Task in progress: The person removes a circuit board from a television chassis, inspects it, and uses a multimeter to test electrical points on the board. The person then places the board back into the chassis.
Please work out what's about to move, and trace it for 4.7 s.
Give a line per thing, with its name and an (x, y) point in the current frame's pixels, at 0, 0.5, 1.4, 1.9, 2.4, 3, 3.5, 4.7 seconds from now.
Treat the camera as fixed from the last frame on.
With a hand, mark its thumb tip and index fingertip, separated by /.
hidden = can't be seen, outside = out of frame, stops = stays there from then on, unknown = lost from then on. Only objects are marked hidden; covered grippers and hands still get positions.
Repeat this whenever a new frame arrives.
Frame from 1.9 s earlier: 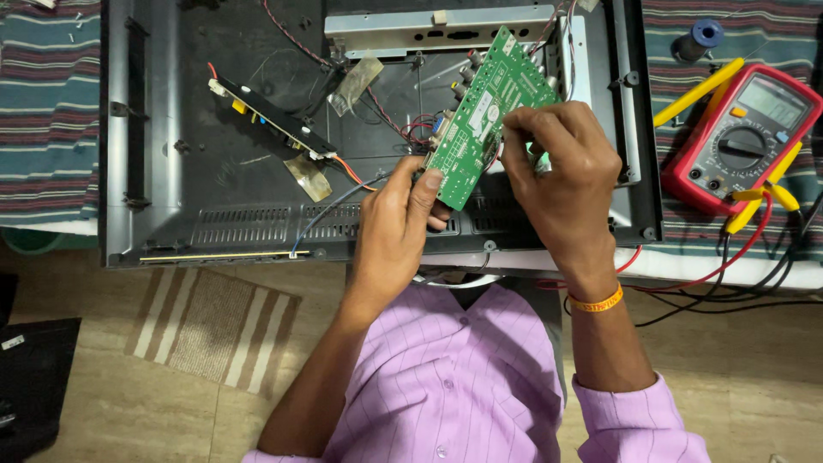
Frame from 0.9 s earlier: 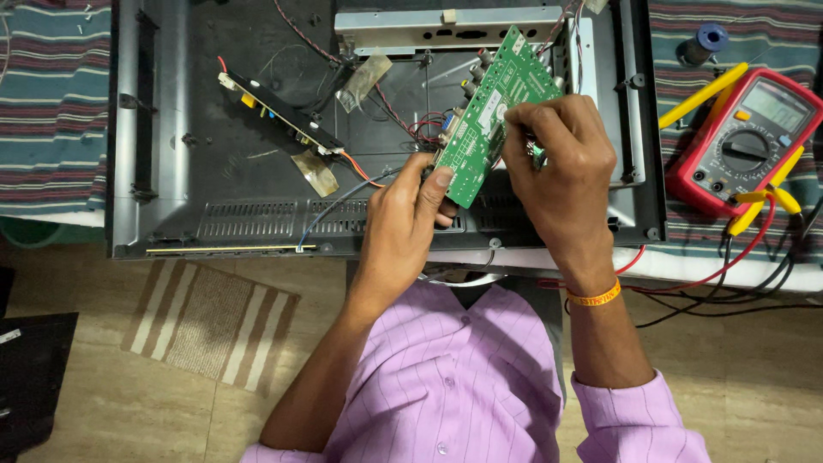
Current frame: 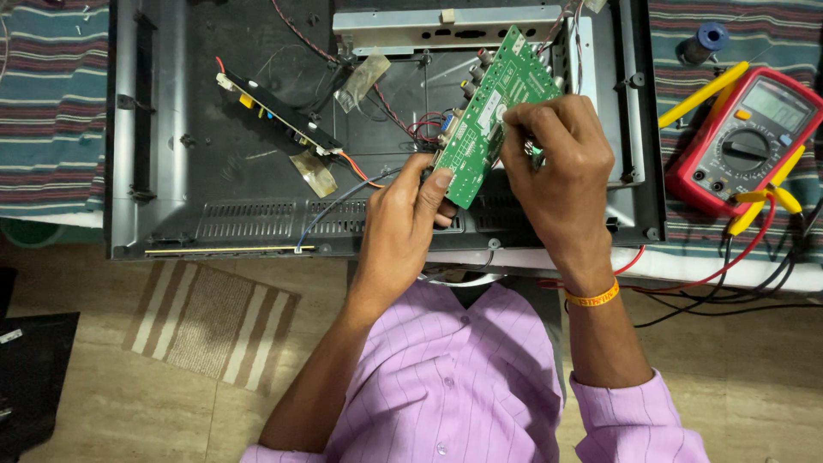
right hand: (509, 127)/(515, 124) (509, 128)/(512, 118) (508, 129)/(510, 120) (506, 126)/(509, 117) (506, 126)/(509, 115) (526, 115)/(527, 110) (508, 128)/(513, 120) (494, 132)/(502, 121)

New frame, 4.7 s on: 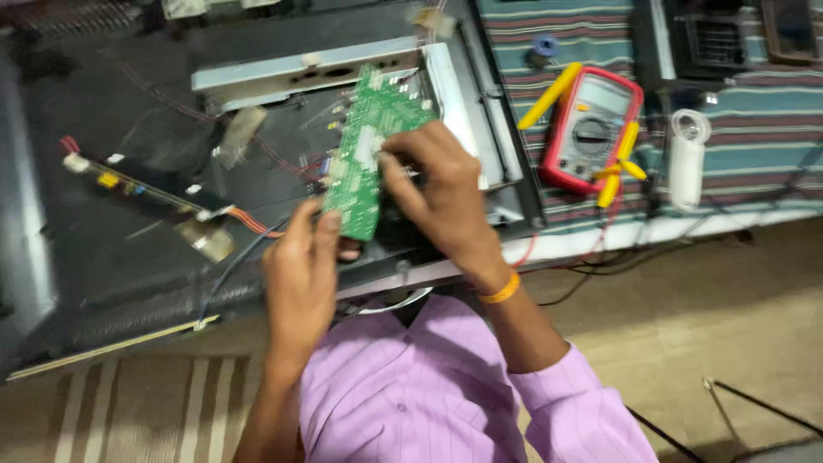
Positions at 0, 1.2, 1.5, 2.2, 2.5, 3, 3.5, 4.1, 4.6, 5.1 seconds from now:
left hand: (334, 211)/(338, 206) (339, 209)/(344, 209) (344, 208)/(347, 205) (348, 208)/(353, 204) (350, 207)/(352, 204) (351, 207)/(353, 204) (351, 207)/(354, 206) (342, 201)/(346, 201) (353, 211)/(320, 183) (367, 216)/(343, 192)
right hand: (384, 158)/(388, 148) (386, 163)/(388, 151) (390, 159)/(392, 148) (395, 158)/(397, 147) (394, 159)/(396, 149) (395, 158)/(397, 148) (402, 157)/(403, 150) (419, 146)/(419, 139) (392, 158)/(386, 140) (413, 136)/(410, 120)

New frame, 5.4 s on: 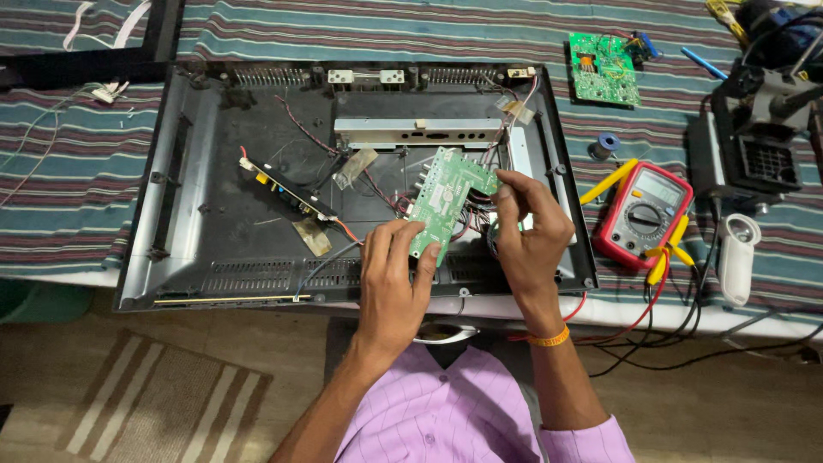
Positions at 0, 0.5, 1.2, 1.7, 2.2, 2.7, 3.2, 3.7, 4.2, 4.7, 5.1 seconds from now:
black multimeter lead with yellow plug: (683, 255) (683, 255) (683, 255) (683, 255) (683, 255) (683, 255) (683, 255) (707, 229) hidden hidden hidden
left hand: (435, 246)/(420, 223) (451, 249)/(434, 221) (463, 264)/(427, 193) (448, 256)/(420, 191) (455, 257)/(419, 201) (442, 254)/(417, 210) (446, 252)/(418, 208) (444, 252)/(416, 210) (445, 252)/(419, 212) (447, 257)/(419, 214) (438, 243)/(418, 202)
right hand: (504, 186)/(503, 172) (506, 190)/(500, 172) (493, 194)/(492, 180) (499, 198)/(493, 180) (491, 199)/(489, 181) (521, 216)/(523, 197) (702, 247)/(721, 232) (696, 239)/(713, 227) (644, 250)/(648, 238) (643, 256)/(637, 250) (628, 236)/(630, 220)

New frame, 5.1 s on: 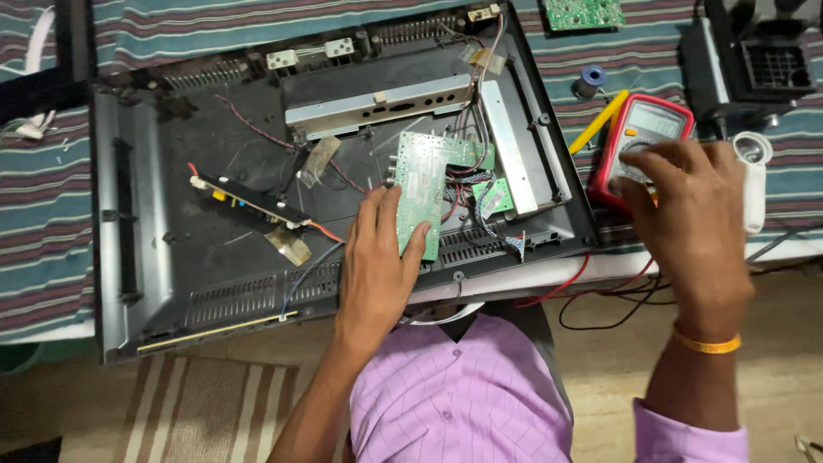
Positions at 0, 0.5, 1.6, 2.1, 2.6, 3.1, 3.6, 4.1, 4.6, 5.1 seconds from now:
green TV main circuit board: (426, 183) (417, 186) (455, 183) (451, 198) (452, 200) stops
left hand: (425, 224)/(395, 185) (410, 247)/(381, 253) (401, 236)/(384, 221) (397, 243)/(381, 233) (395, 247)/(382, 236) (399, 246)/(384, 236) (395, 244)/(382, 233) (396, 245)/(383, 231) (399, 245)/(380, 233) (442, 195)/(375, 191)
right hand: (627, 179)/(626, 162) (444, 139)/(423, 108) (507, 185)/(519, 124) (505, 198)/(519, 134) (507, 201)/(522, 144) stops

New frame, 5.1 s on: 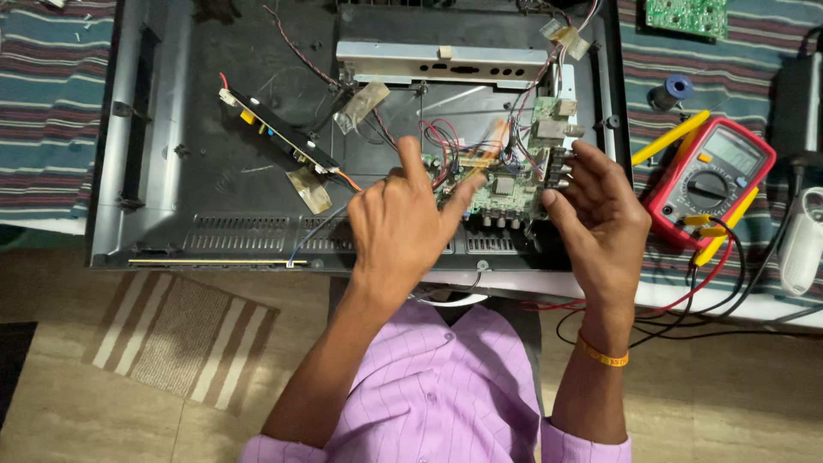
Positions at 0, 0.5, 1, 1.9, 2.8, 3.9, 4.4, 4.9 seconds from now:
left hand: (482, 176)/(411, 154) (436, 174)/(410, 169) (435, 176)/(409, 170) (464, 179)/(414, 151) (436, 164)/(418, 164) (431, 168)/(418, 151) stops

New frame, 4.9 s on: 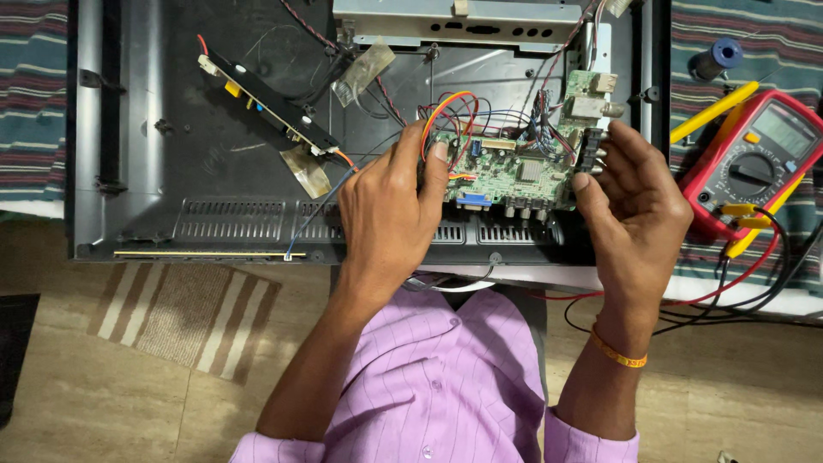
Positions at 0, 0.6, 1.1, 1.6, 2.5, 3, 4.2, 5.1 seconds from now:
green TV main circuit board: (516, 167) (515, 167) (513, 168) (514, 167) (494, 168) (497, 165) (507, 152) (504, 155)
left hand: (439, 148)/(427, 125) (436, 147)/(425, 130) (434, 153)/(425, 126) (435, 153)/(422, 120) (424, 155)/(412, 128) (428, 152)/(411, 122) (420, 164)/(414, 92) (419, 166)/(414, 106)
right hand: (578, 175)/(616, 124) (576, 175)/(612, 123) (574, 177)/(614, 126) (570, 180)/(614, 134) (552, 181)/(586, 134) (556, 179)/(591, 128) (574, 182)/(602, 143) (576, 186)/(598, 145)

